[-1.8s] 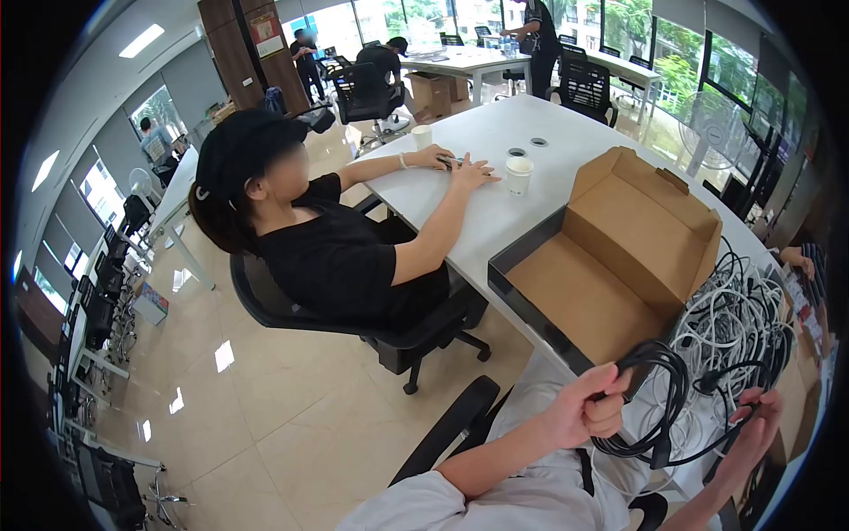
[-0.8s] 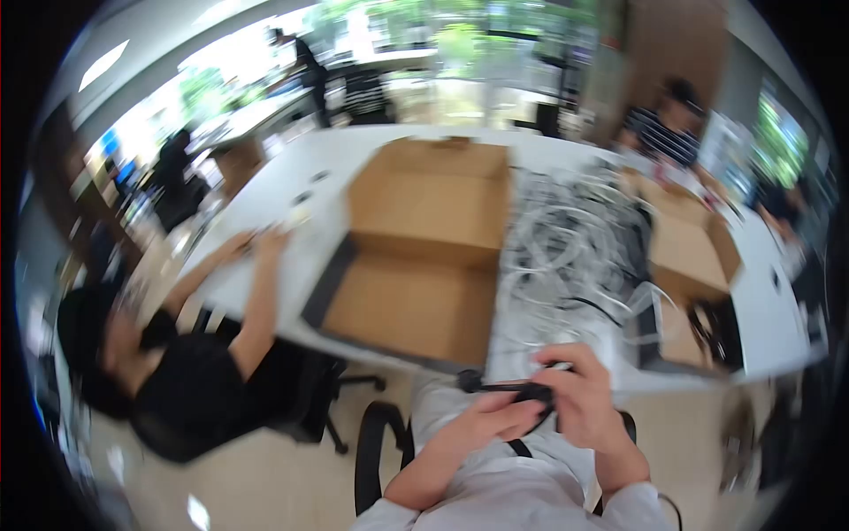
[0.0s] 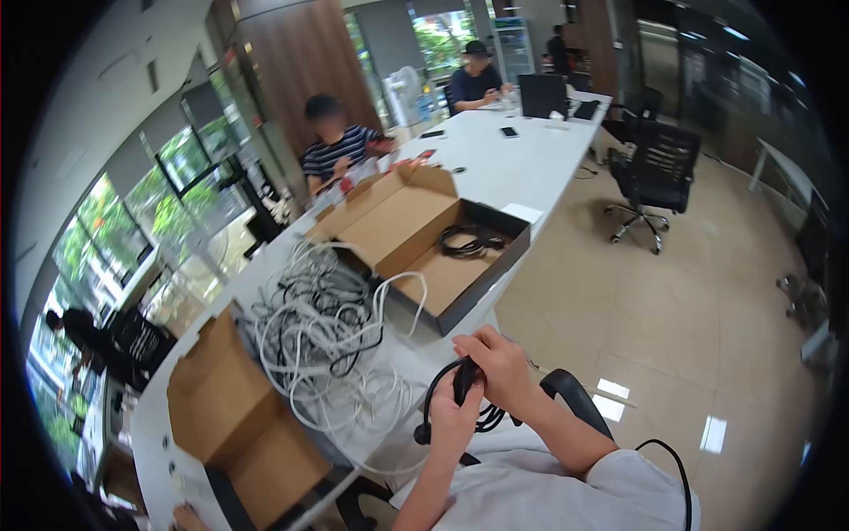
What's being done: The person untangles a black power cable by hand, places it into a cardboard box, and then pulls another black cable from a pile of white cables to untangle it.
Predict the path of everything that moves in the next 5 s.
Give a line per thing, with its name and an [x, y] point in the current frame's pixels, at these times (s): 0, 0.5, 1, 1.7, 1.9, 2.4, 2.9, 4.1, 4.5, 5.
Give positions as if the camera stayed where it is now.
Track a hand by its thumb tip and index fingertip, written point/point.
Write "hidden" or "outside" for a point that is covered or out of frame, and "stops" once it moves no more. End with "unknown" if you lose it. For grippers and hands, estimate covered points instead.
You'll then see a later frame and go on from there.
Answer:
coiled black power cable: [462, 396] [479, 346] [440, 356] [417, 368] [422, 367] [399, 389] [346, 445] [339, 458] [359, 445] [344, 462]
left hand: [479, 384]/[476, 373] [468, 361]/[434, 327] [444, 374]/[437, 353] [396, 370]/[411, 363] [416, 380]/[429, 368] [382, 395]/[400, 386] [360, 475]/[360, 466] [303, 480]/[334, 491] [318, 468]/[348, 483] [322, 485]/[347, 499]
right hand: [468, 365]/[458, 343] [493, 316]/[481, 297] [448, 324]/[428, 308] [412, 336]/[394, 326] [417, 326]/[402, 315] [391, 350]/[377, 342] [328, 410]/[319, 412] [367, 234]/[394, 179] [416, 180]/[449, 142] [414, 200]/[423, 165]

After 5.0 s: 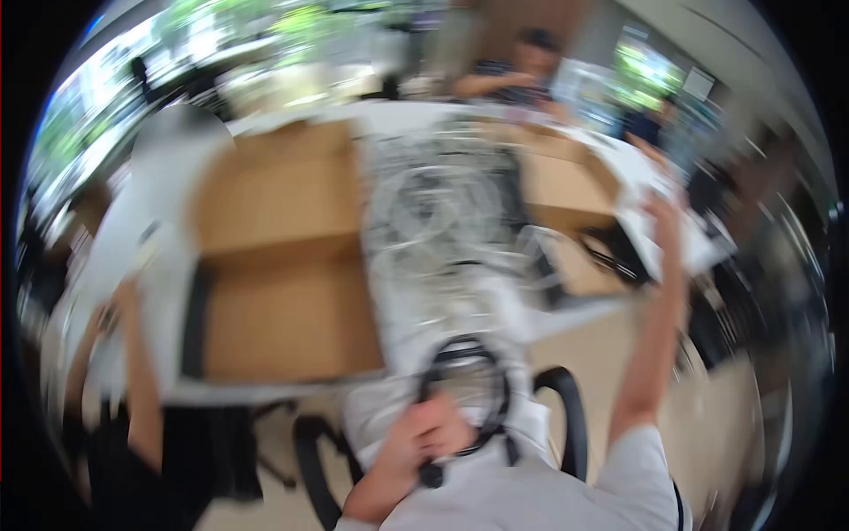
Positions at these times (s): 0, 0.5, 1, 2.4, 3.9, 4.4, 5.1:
coiled black power cable: [464, 392] [398, 448] [410, 416] [514, 383] [477, 421] [424, 433] [411, 435]
left hand: [419, 408]/[419, 433] [376, 447]/[390, 466] [409, 421]/[412, 446] [513, 414]/[505, 427] [410, 430]/[427, 463] [396, 483]/[404, 505] [363, 421]/[376, 439]
right hand: [645, 199]/[663, 181] [617, 232]/[631, 214] [636, 210]/[629, 195] [514, 456]/[528, 406] [532, 433]/[546, 422] [473, 415]/[453, 381] [493, 450]/[465, 446]

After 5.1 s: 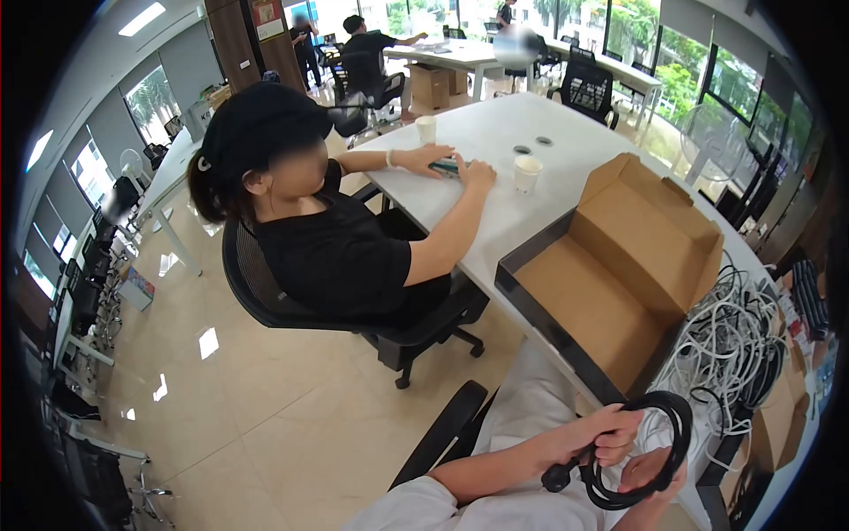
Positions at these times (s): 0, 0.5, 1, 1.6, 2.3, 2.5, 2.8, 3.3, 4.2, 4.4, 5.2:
coiled black power cable: [639, 449] [633, 445] [647, 378] [704, 426] hidden hidden [761, 450] [759, 448] [777, 447] stops
loose white cable: [666, 435] [666, 435] [666, 435] [666, 435] [666, 435] [666, 435] [666, 435] [666, 435] [698, 417] [687, 406] [678, 429]
left hand: [640, 414]/[626, 431] [634, 408]/[638, 411] [614, 370]/[615, 378] [660, 363]/[666, 376] [680, 378]/[687, 393] [676, 377]/[682, 397] [678, 384]/[681, 398] [669, 408]/[673, 405] [665, 446]/[669, 417] [664, 452]/[675, 424] [655, 459]/[666, 446]
right hand: [650, 502]/[640, 486] [645, 496]/[628, 480] [639, 435]/[631, 405] [670, 455]/[664, 424] unknown

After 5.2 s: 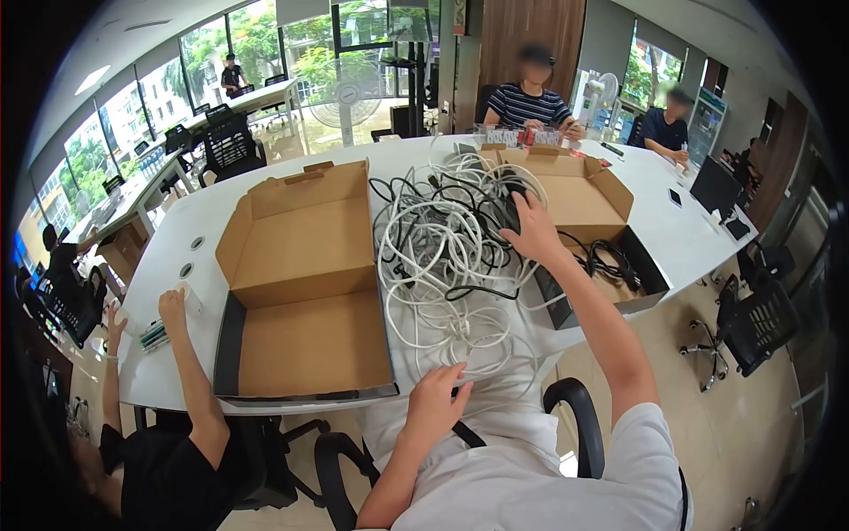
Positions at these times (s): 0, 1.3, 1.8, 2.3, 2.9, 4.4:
tangled black power cable: [511, 203] [551, 109] [514, 104] [454, 372] [365, 446] [587, 325]
left hand: [469, 385]/[465, 367] [468, 390]/[466, 372] [466, 391]/[464, 372] [422, 437]/[364, 388] [340, 468]/[355, 409] [501, 339]/[476, 354]
right hand: [509, 225]/[518, 193] [577, 96]/[569, 98] [566, 109]/[563, 101] [520, 299]/[486, 290] [389, 392]/[382, 355] [660, 323]/[655, 275]

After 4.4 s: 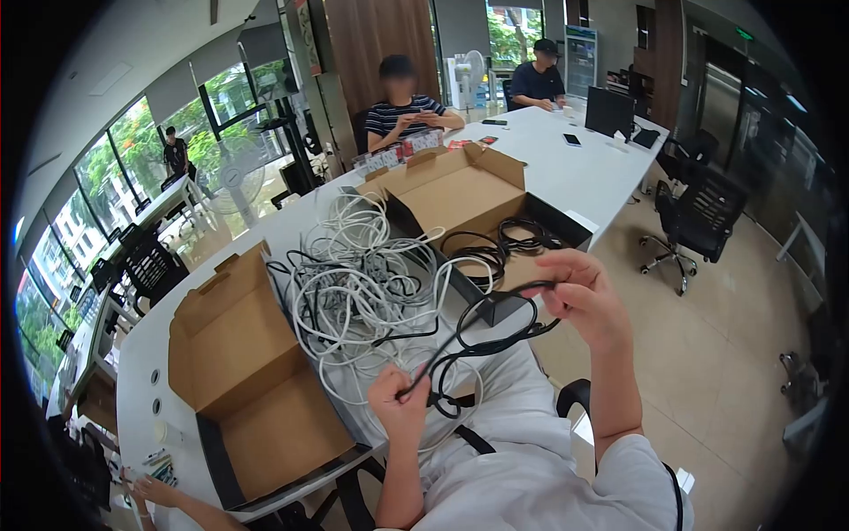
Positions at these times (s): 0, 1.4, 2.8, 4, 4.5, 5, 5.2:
tangled black power cable: [484, 335] [392, 441] [420, 366] [485, 358] [464, 386] [460, 372] [464, 376]
left hand: [422, 371]/[404, 395] [340, 399]/[338, 420] [340, 454]/[348, 419] [299, 432]/[312, 433] [353, 417]/[372, 421] [320, 422]/[339, 427] [307, 423]/[327, 429]
right hand: [559, 301]/[535, 256] [482, 477]/[431, 413] [505, 337]/[523, 289] [605, 260]/[599, 258] [536, 314]/[526, 322] [576, 304]/[570, 303] [599, 297]/[591, 298]

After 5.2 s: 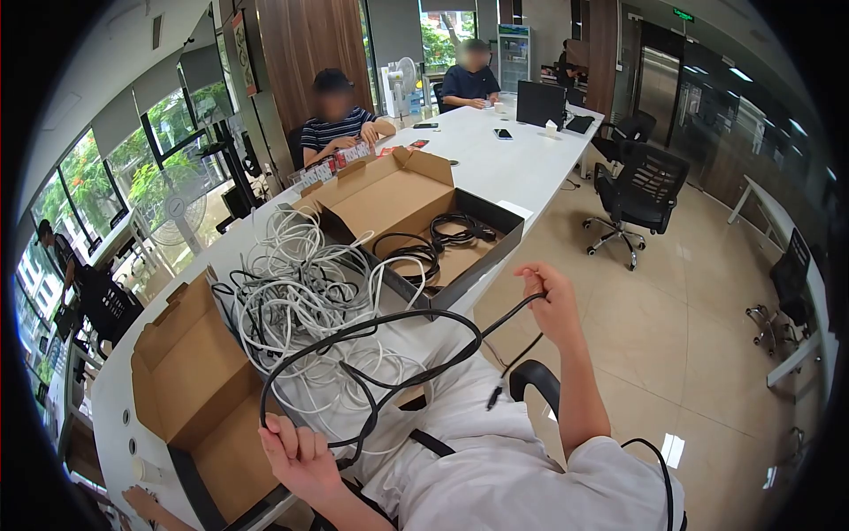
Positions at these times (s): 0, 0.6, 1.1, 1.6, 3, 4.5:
tangled black power cable: [395, 365] [440, 356] [403, 374] [411, 391] [469, 395] [452, 365]
left hand: [257, 429]/[276, 432] [224, 423]/[237, 422] [269, 433]/[286, 395] [333, 458]/[364, 412] [397, 525]/[384, 432] [245, 446]/[316, 396]
right hand: [526, 273]/[519, 276] [588, 262]/[583, 264] [531, 378]/[506, 331] [491, 372]/[480, 363] [537, 299]/[541, 291] [534, 288]/[537, 289]

